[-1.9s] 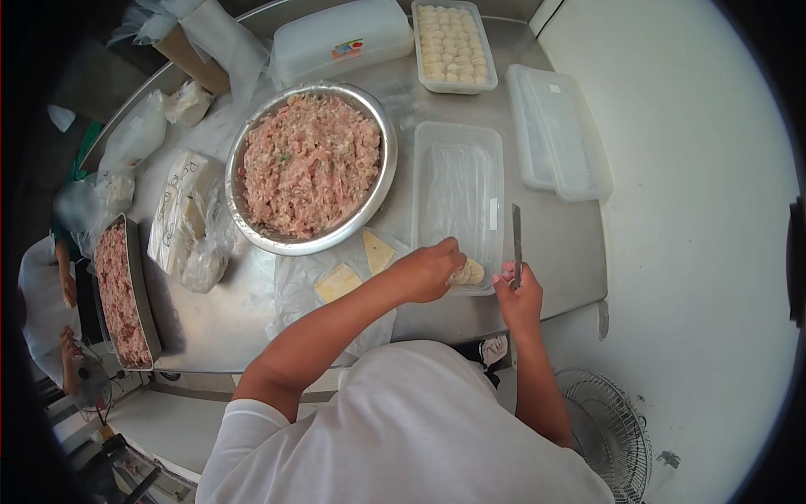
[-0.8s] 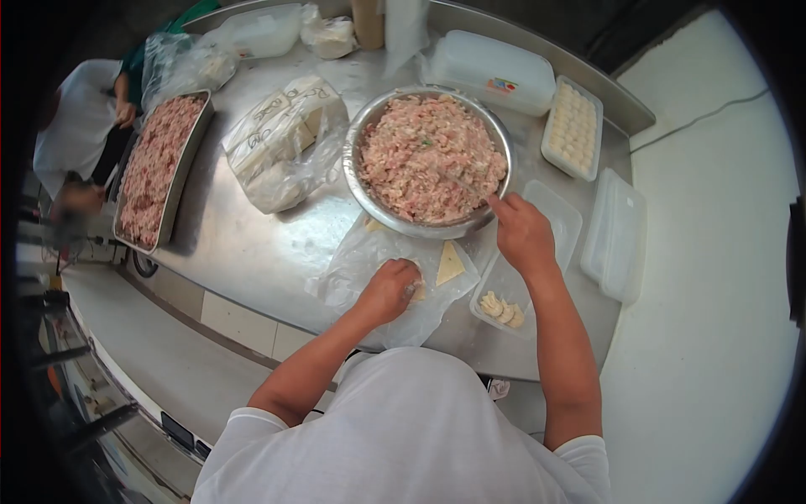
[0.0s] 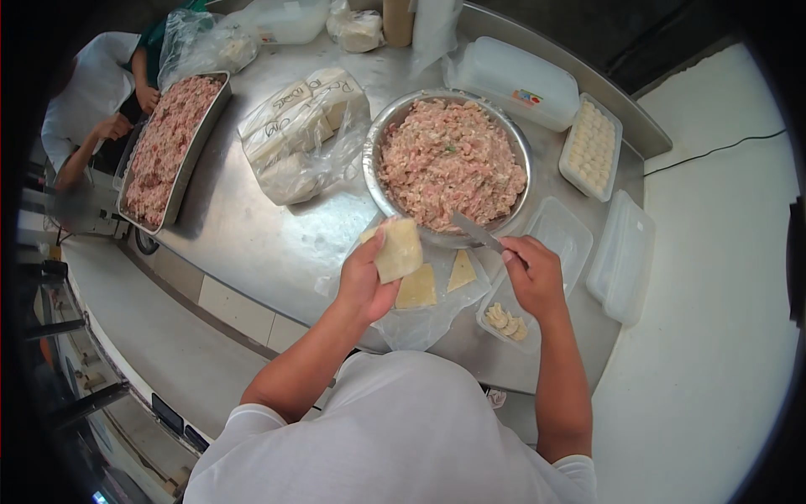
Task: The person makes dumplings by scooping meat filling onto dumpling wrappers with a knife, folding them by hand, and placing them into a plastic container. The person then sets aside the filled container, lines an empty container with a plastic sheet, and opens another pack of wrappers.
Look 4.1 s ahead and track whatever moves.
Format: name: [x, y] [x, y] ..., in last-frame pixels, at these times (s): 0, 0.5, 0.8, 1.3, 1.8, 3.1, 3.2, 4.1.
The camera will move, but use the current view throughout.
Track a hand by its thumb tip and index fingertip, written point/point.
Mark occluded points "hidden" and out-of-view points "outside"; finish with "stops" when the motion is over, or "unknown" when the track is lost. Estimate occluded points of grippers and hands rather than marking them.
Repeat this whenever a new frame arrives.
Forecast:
metal knife: [482, 236] [446, 247] [443, 240] [487, 207] [450, 249] [565, 321] [567, 323] [553, 315]
dumpling wrapper: [397, 248] [415, 218] [389, 213] [384, 215] [401, 223] [525, 320] [531, 328] [510, 320]
left hand: [382, 229]/[396, 220] [401, 202]/[417, 190] [379, 201]/[391, 186] [353, 190]/[382, 185] [376, 198]/[401, 191] [525, 320]/[533, 304] [525, 331]/[539, 316] [492, 305]/[500, 308]
right hand: [506, 256]/[498, 239] [492, 282]/[481, 262] [494, 283]/[480, 259] [531, 237]/[520, 221] [492, 282]/[479, 261] [529, 327]/[527, 318] [533, 330]/[531, 323] [542, 331]/[535, 332]

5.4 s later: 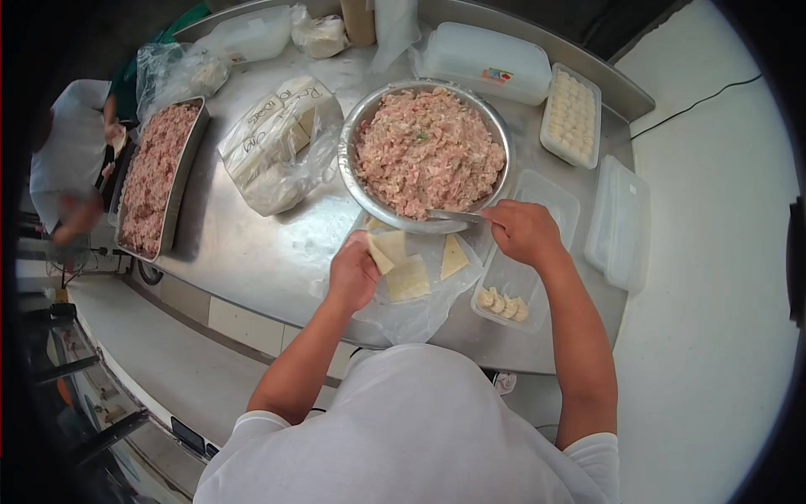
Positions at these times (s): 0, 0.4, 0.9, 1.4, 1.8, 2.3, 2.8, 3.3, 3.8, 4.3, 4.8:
metal knife: [460, 217] [433, 235] [427, 236] [435, 188] [412, 223] [454, 259] [535, 281] [574, 309] [561, 307] [538, 246] [471, 191]
dumpling wrapper: [385, 249] [388, 234] [386, 221] [362, 209] [377, 205] [419, 235] [494, 269] [527, 301] stops
dumpling wrapper: [407, 280] [407, 280] [407, 280] [407, 280] [407, 280] [407, 280] [407, 280] [407, 280] [407, 280] [422, 284] [393, 264]
clear plastic sheet: [405, 290] [405, 290] [405, 290] [405, 290] [405, 290] [405, 290] [405, 290] [405, 290] [405, 290] [405, 290] [385, 278]
left hand: [356, 230]/[372, 228] [360, 211]/[386, 203] [363, 201]/[387, 192] [330, 192]/[351, 181] [348, 187]/[372, 176] [431, 254]/[423, 216] [512, 261]/[517, 274] [531, 302]/[540, 296] [524, 298]/[536, 291] [420, 286]/[432, 272] [401, 261]/[399, 254]
right hand: [497, 218]/[486, 213] [485, 256]/[471, 240] [481, 266]/[470, 251] [479, 216]/[468, 203] [465, 240]/[452, 226] [505, 290]/[494, 273] [496, 304]/[495, 298] [541, 317]/[545, 312] [538, 317]/[542, 314] [552, 286]/[551, 267] [512, 219]/[498, 202]

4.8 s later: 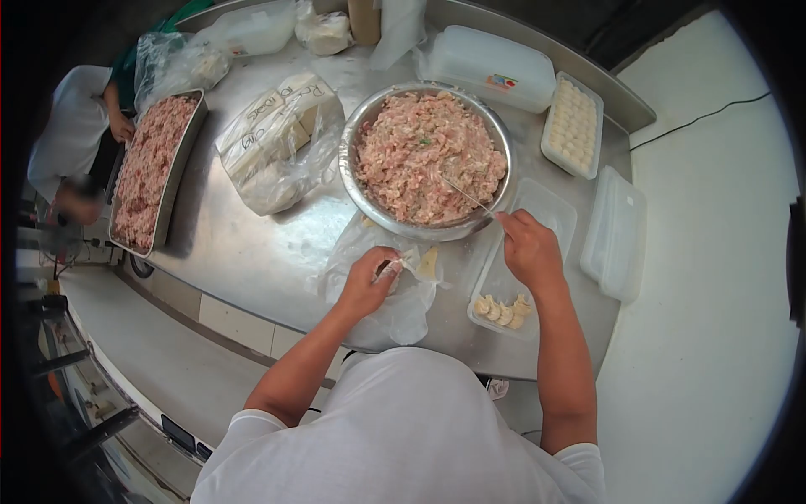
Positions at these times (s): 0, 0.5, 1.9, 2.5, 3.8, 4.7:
metal knife: [472, 199] [470, 229] [418, 237] [412, 213] [452, 193] [481, 269]
dumpling wrapper: [390, 268] [406, 270] [360, 206] [361, 199] [348, 199] [428, 245]
left hand: [398, 266]/[397, 259] [408, 286]/[411, 277] [343, 191]/[360, 180] [340, 185]/[358, 171] [315, 182]/[340, 172] [440, 255]/[437, 238]
right hand: [512, 228]/[499, 212] [497, 233]/[490, 231] [466, 267]/[453, 247] [456, 244]/[444, 224] [491, 217]/[478, 202] [528, 301]/[518, 286]

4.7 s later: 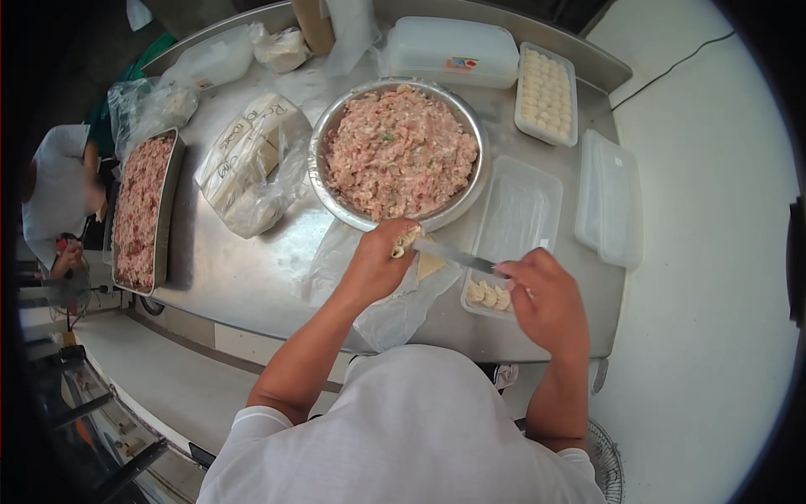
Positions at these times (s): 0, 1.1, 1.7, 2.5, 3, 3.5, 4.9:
metal knife: [460, 257] [558, 288] [553, 287] [463, 188] [492, 200] stops
dumpling wrapper: [405, 241] [521, 289] stops
left hand: [418, 249]/[412, 232] [512, 289]/[523, 278] [501, 290]/[518, 284] [260, 161]/[260, 156] [264, 192]/[262, 186] [262, 190]/[261, 182] [383, 299]/[380, 274]
right hand: [512, 283]/[499, 269] [537, 304]/[542, 299] [534, 303]/[535, 300] [471, 208]/[467, 202] [499, 319]/[498, 310] [536, 342]/[537, 334] [413, 296]/[416, 266]

